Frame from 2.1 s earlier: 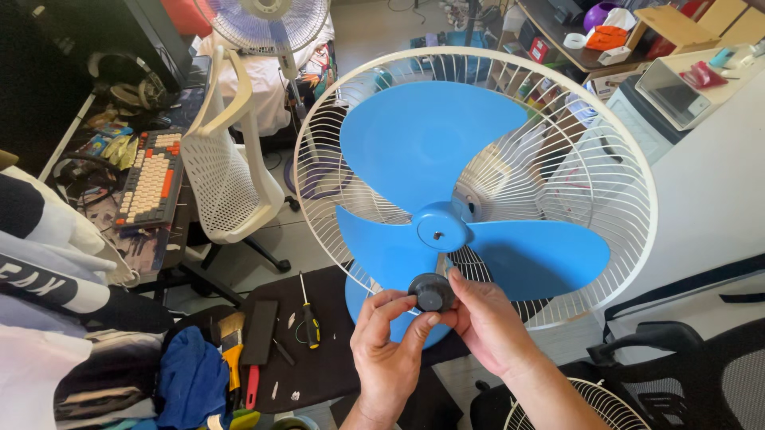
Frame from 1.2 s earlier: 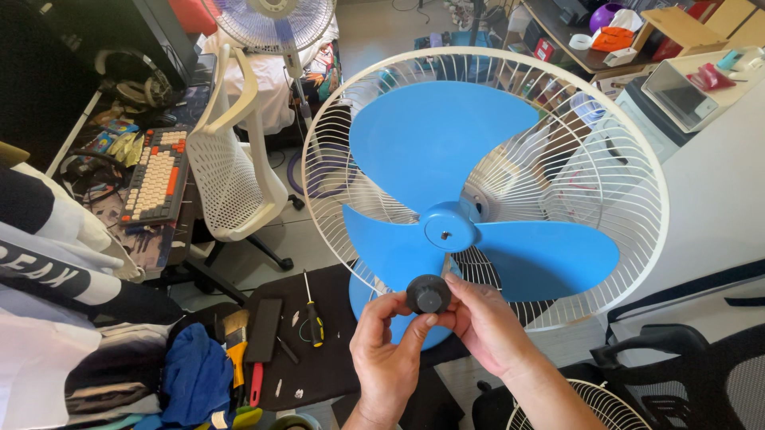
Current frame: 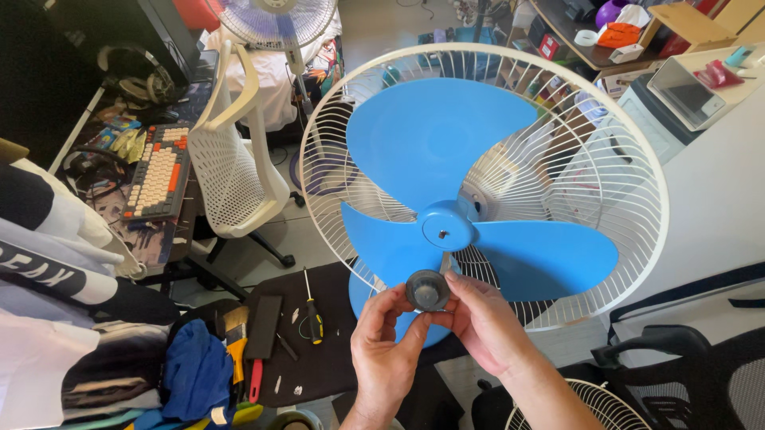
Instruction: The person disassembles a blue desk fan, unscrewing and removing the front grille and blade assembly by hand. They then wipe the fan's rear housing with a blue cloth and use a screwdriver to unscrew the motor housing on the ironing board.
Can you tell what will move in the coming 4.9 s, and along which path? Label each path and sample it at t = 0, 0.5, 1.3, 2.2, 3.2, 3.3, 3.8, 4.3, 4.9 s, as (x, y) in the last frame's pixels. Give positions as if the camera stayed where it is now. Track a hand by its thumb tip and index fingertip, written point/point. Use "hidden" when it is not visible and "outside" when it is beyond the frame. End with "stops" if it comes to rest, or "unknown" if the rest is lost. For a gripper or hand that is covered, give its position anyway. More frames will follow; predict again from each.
black round fan blade cap: (427, 291) (434, 290) (442, 284) (437, 275) (441, 230) (443, 229) (448, 230) (446, 229) (436, 231)
left hand: (428, 320)/(405, 286) (436, 320)/(411, 285) (440, 315)/(418, 279) (453, 296)/(426, 262) (453, 241)/(427, 224) (453, 242)/(429, 222) (454, 241)/(437, 221) (458, 246)/(452, 226) (448, 240)/(422, 228)
right hand: (455, 274)/(428, 280) (463, 275)/(438, 279) (474, 269)/(442, 275) (464, 275)/(445, 271) (540, 243)/(538, 217) stops

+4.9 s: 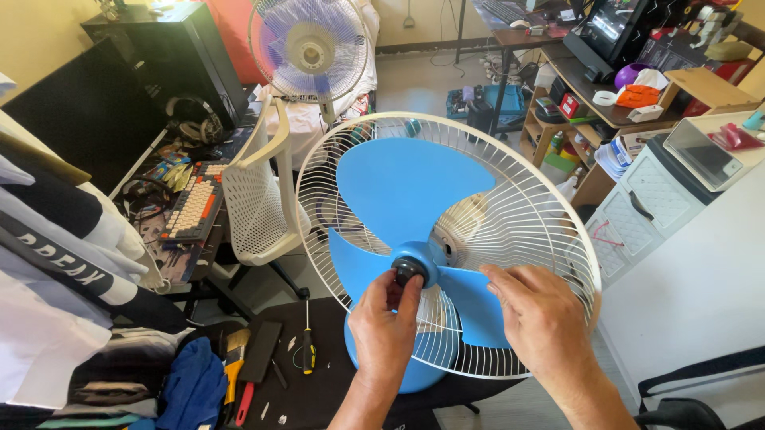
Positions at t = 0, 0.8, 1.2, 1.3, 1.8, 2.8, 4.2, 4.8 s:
left hand: (417, 281)/(397, 268) (419, 289)/(409, 267) (416, 289)/(398, 254) (416, 290)/(395, 254) (416, 296)/(390, 262) (418, 284)/(402, 267) (418, 280)/(402, 261) (416, 290)/(404, 265)
right hand: (491, 292)/(484, 268) (492, 293)/(486, 269) (488, 290)/(485, 264) (480, 293)/(483, 264) (415, 277)/(424, 243) (430, 297)/(427, 242) (430, 291)/(428, 240) (423, 282)/(429, 245)

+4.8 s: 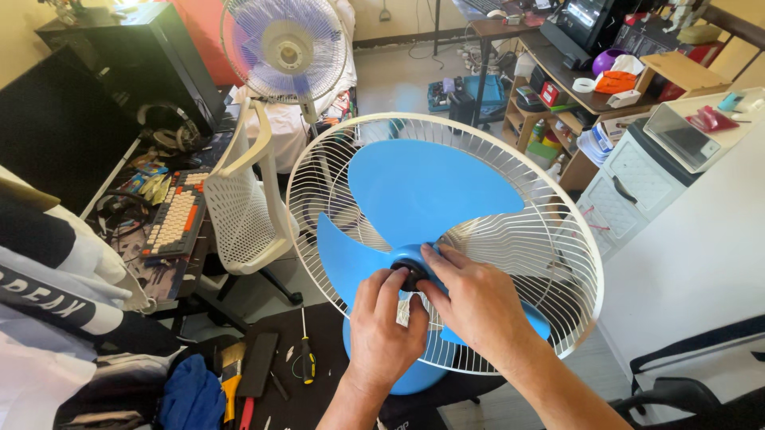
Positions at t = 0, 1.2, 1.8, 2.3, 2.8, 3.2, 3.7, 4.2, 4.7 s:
right hand: (422, 286)/(425, 247) (427, 290)/(429, 248) (431, 289)/(428, 249) (450, 287)/(442, 258) (449, 290)/(442, 261) (450, 291)/(443, 264) (458, 293)/(443, 261) (455, 294)/(444, 259) (463, 305)/(448, 268)

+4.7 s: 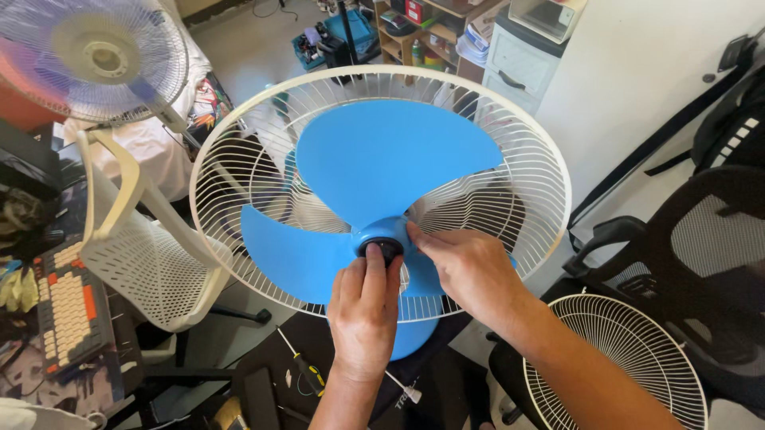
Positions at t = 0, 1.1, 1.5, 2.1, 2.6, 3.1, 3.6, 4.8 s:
white front fan grille: (613, 373) (613, 373) (613, 373) (613, 373) (600, 381) (628, 398) outside (402, 270)
left hand: (396, 262)/(376, 247) (484, 339)/(468, 325) (561, 396)/(553, 355) (533, 427)/(517, 387) outside/(528, 400) (555, 420)/(554, 387) (571, 427)/(547, 429) (204, 276)/(207, 243)
right hand: (436, 252)/(409, 224) (493, 294)/(499, 272) (560, 385)/(567, 356) (531, 413)/(528, 384) outside outside/(613, 420) outside (619, 200)/(608, 188)

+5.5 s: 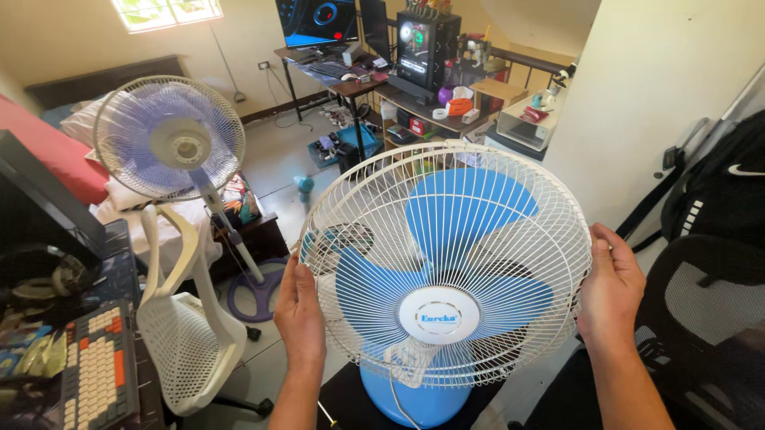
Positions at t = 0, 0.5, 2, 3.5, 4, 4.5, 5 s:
white front fan grille: (440, 283) (446, 284) (443, 284) (457, 286) (463, 282) stops
left hand: (302, 267)/(295, 254) (306, 273)/(304, 260) (305, 288)/(297, 275) (290, 276)/(306, 274) (301, 269)/(315, 267) (302, 268)/(318, 270) (308, 275)/(310, 268)
right hand: (602, 241)/(595, 228) (605, 235)/(597, 222) (585, 229)/(589, 216) (607, 239)/(644, 224) (364, 313)/(316, 239) (358, 317)/(332, 261) (357, 315)/(332, 260)

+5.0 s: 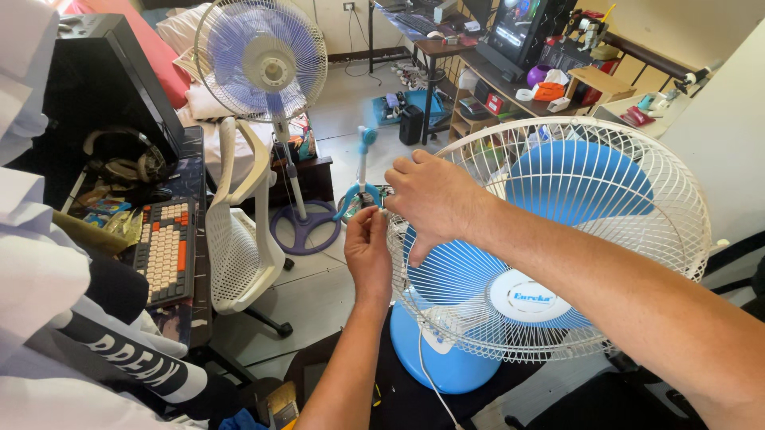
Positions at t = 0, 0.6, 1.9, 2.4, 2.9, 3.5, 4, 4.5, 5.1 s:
white front fan grille: (539, 257) (539, 257) (531, 255) (532, 254) (529, 259) (545, 262) (503, 257) (492, 251) (523, 258)
left hand: (378, 215)/(380, 209) (424, 267)/(378, 210) (436, 269)/(373, 214) (433, 266)/(376, 212) (423, 251)/(371, 220) (454, 262)/(414, 228) (582, 284)/(573, 244) (672, 232)/(680, 219) (648, 212)/(646, 203)
right hand: (423, 264)/(411, 205) (423, 262)/(413, 202) (411, 249)/(414, 196) (411, 246)/(417, 194) (421, 241)/(417, 183) (555, 250)/(606, 197) (636, 297)/(627, 280) (640, 264)/(638, 252) (647, 261)/(663, 234)

